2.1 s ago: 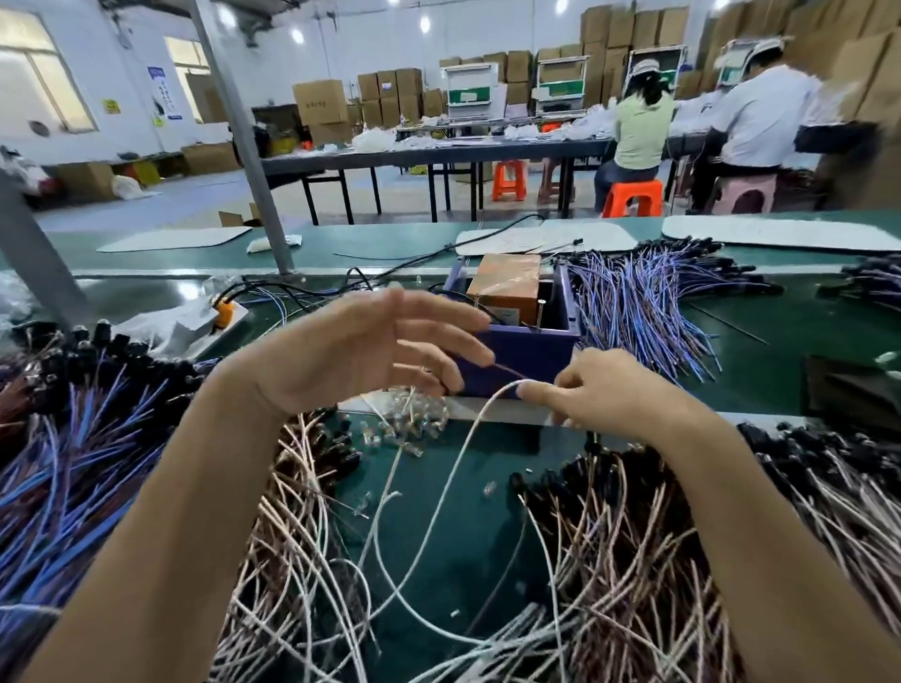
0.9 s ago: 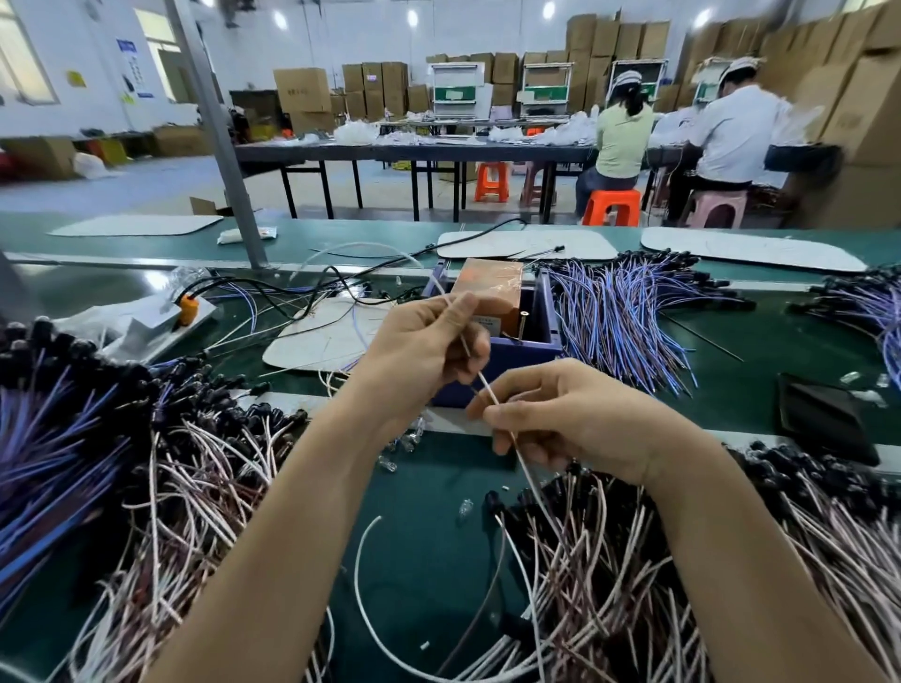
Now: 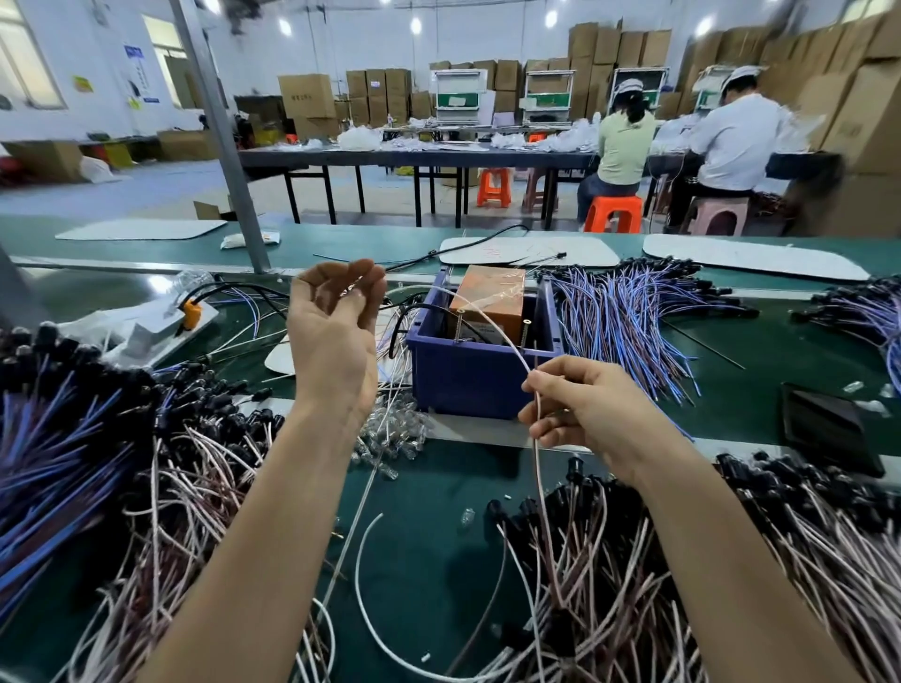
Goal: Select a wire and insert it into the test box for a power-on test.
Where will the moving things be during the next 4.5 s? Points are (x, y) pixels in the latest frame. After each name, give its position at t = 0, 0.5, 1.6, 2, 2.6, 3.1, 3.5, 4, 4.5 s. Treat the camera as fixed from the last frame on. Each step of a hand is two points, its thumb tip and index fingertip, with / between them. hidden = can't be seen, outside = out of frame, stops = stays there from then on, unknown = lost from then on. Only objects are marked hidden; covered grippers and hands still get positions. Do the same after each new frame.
white and brown wire with black bulb socket: (510, 345) (478, 369) (493, 406) (495, 397) (498, 399) (497, 400) (497, 384) stops
left hand: (359, 290)/(349, 267) (408, 304)/(436, 303) (425, 356)/(435, 365) stops
right hand: (526, 376)/(526, 392) (493, 395)/(497, 409) (548, 377)/(537, 362) (554, 381)/(543, 347) (547, 390)/(528, 362) (535, 385)/(524, 361) (528, 374)/(519, 347) (531, 370)/(510, 355) (536, 368)/(510, 357)

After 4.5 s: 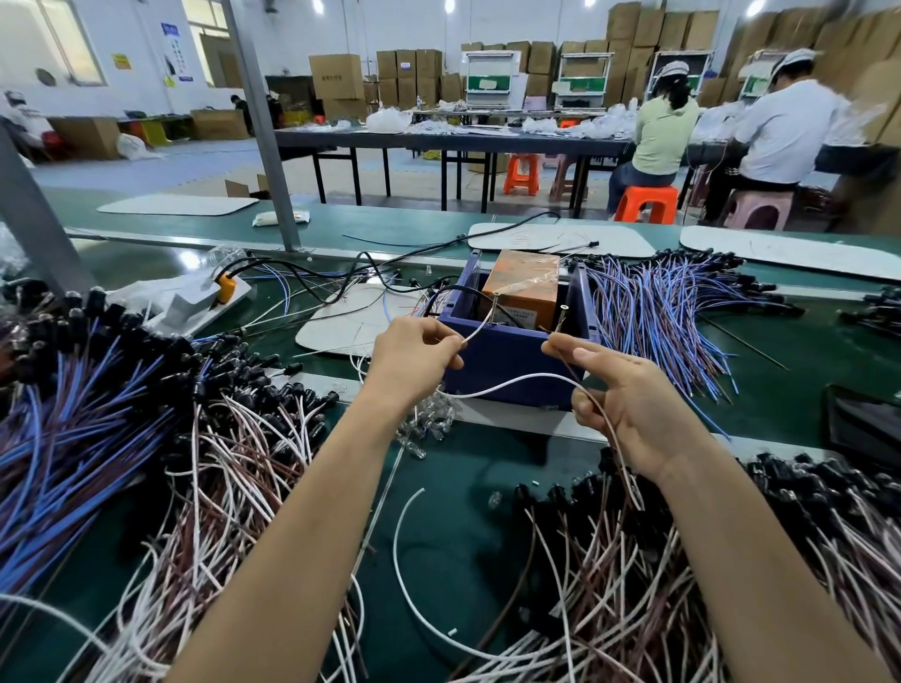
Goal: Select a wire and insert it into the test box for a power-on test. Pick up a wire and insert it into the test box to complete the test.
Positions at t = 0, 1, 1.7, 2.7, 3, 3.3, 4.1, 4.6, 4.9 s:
white and brown wire with black bulb socket: (532, 375) (536, 372) (538, 366) (538, 360) (559, 332) (613, 506) hidden hidden hidden
left hand: (455, 337)/(465, 346) (452, 337)/(463, 343) (439, 326)/(452, 332) (442, 312)/(452, 319) (478, 265)/(489, 266) (449, 529)/(493, 526) (554, 609)/(583, 578) (556, 573)/(565, 547) (574, 536)/(564, 508)
right hand: (572, 355)/(545, 343) (576, 354)/(549, 340) (576, 355)/(549, 342) (571, 356)/(545, 346) (618, 314)/(600, 293) (717, 310)/(728, 265) (566, 515)/(559, 458) (573, 513)/(558, 488) (573, 524)/(561, 494)

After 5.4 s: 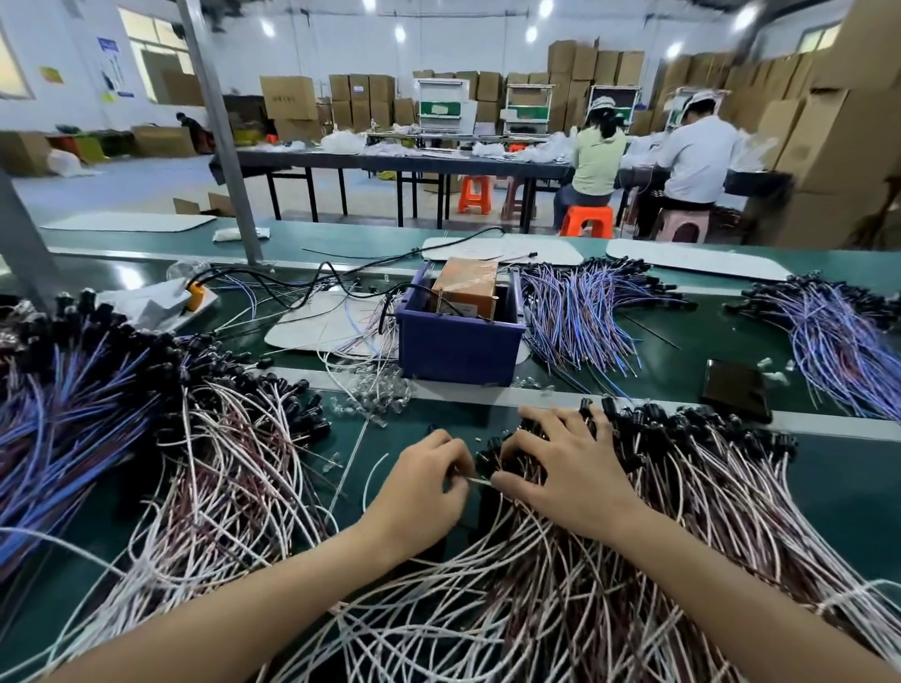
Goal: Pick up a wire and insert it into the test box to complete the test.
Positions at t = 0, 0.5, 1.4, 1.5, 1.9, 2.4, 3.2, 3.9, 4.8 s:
white and brown wire with black bulb socket: hidden hidden hidden hidden hidden (251, 400) (250, 297) (471, 365) (457, 358)
left hand: (459, 469)/(469, 475) (506, 525)/(509, 532) outside/(479, 682) outside/(485, 678) outside/(451, 663) (228, 385)/(255, 366) (185, 182)/(132, 138) (445, 409)/(478, 385) (364, 285)/(378, 276)
right hand: (488, 468)/(499, 448) (516, 453)/(471, 419) (482, 487)/(498, 463) (480, 491)/(498, 462) (483, 500)/(494, 457) (484, 501)/(492, 458) (483, 493)/(474, 447) (461, 289)/(432, 296) (484, 346)/(470, 342)

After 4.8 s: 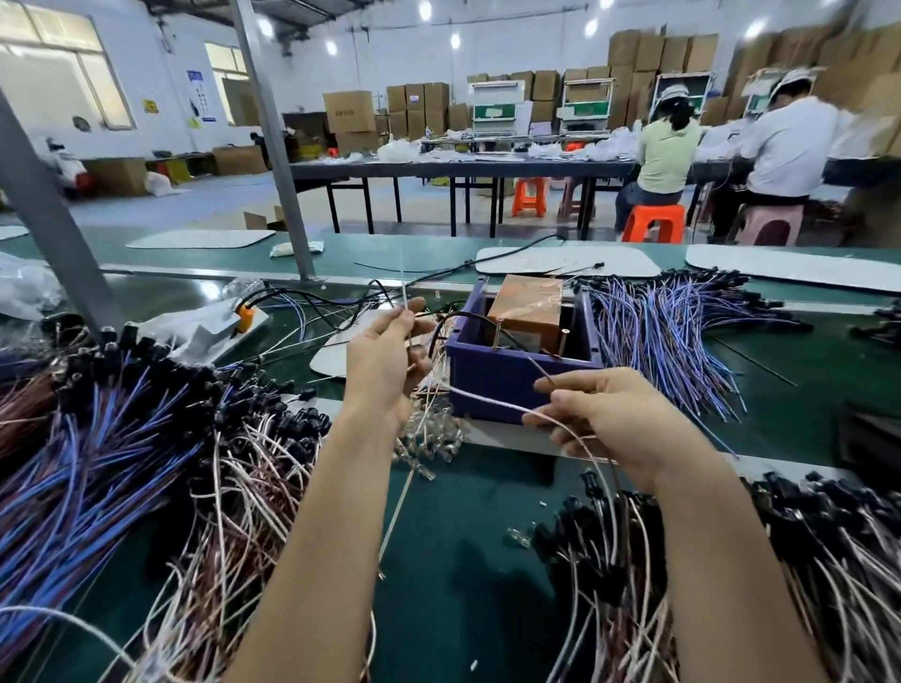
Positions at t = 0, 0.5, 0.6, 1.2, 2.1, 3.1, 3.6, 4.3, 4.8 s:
white and brown wire with black bulb socket: (518, 408) (497, 464) (497, 471) (510, 482) (518, 481) (513, 474) (512, 475) (617, 512) (632, 643)
left hand: (410, 319)/(426, 308) (426, 343)/(429, 361) (433, 347)/(435, 368) (452, 354)/(456, 371) (466, 353)/(475, 370) (484, 347)/(490, 364) (486, 347)/(492, 364) (554, 462)/(572, 484) outside
right hand: (552, 395)/(534, 390) (604, 383)/(587, 374) (600, 388)/(578, 380) (576, 394)/(545, 379) (573, 387)/(556, 365) (585, 386)/(565, 364) (585, 391)/(563, 367) (595, 449)/(559, 447) (657, 638)/(661, 620)

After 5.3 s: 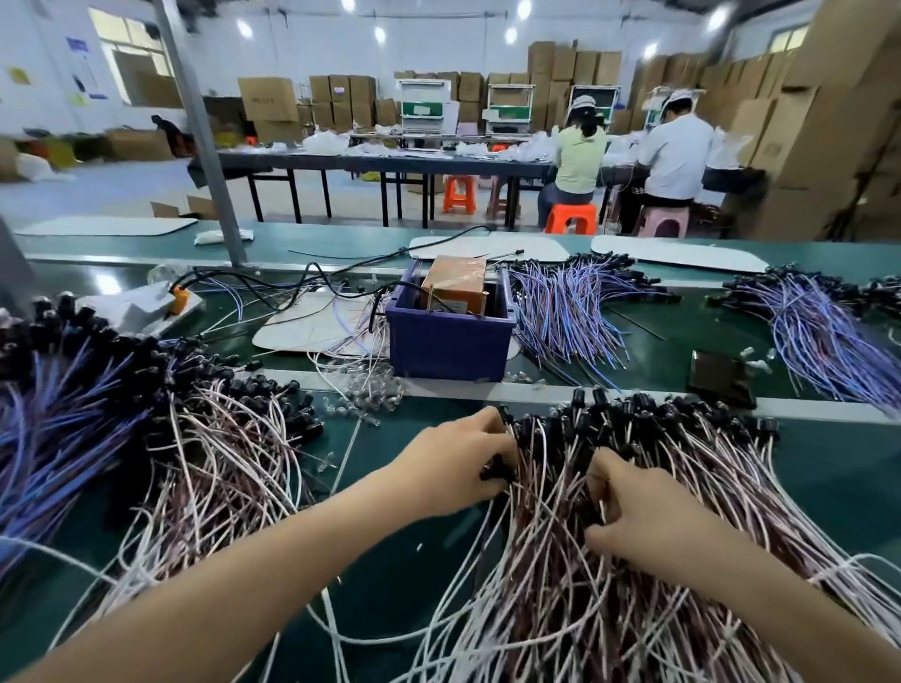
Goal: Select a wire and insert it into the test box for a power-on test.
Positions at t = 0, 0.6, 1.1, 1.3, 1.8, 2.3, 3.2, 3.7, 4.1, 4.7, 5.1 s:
white and brown wire with black bulb socket: hidden hidden hidden hidden (300, 479) (470, 385) (465, 358) (440, 378) (460, 408) (452, 425) (456, 403)
left hand: (505, 477)/(512, 458) (512, 431)/(530, 401) (317, 423)/(312, 409) (321, 415)/(321, 398) (304, 415)/(316, 400) (463, 466)/(486, 452) (470, 284)/(479, 276) (475, 337)/(485, 339) (491, 378)/(501, 379) (501, 376)/(509, 381) (424, 318)/(429, 318)
right hand: (585, 531)/(593, 499) (587, 422)/(574, 390) (535, 413)/(529, 377) (470, 417)/(459, 402) (385, 431)/(370, 433) (448, 281)/(419, 286) (485, 293)/(478, 295) (535, 287)/(510, 302) (538, 308)/(553, 238) (536, 269)/(543, 237) (531, 306)/(525, 275)

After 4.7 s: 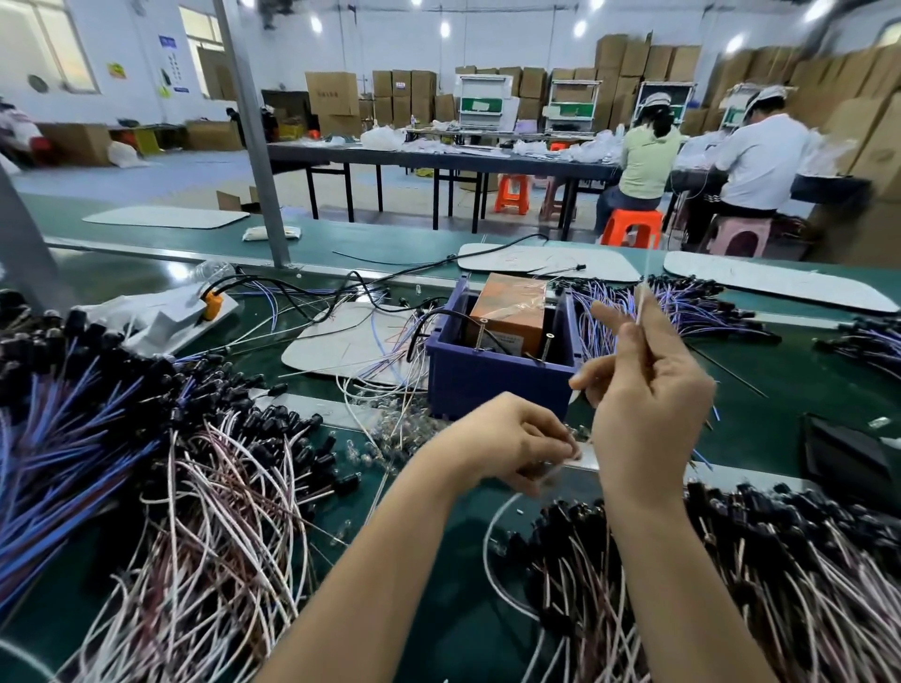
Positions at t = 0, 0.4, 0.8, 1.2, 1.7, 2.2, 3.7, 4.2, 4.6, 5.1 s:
white and brown wire with black bulb socket: (500, 514) (504, 474) (490, 468) (483, 471) stops
left hand: (566, 449)/(576, 457) (473, 361)/(479, 359) (462, 364)/(465, 359) (462, 368)/(471, 363) stops
right hand: (631, 323)/(643, 279) (613, 363)/(607, 321) (589, 388)/(572, 370) (574, 382)/(560, 364) (576, 386)/(562, 370) (579, 389)/(563, 373) (593, 380)/(572, 362) (582, 389)/(561, 373) (589, 391)/(562, 384) (590, 391)/(567, 378)

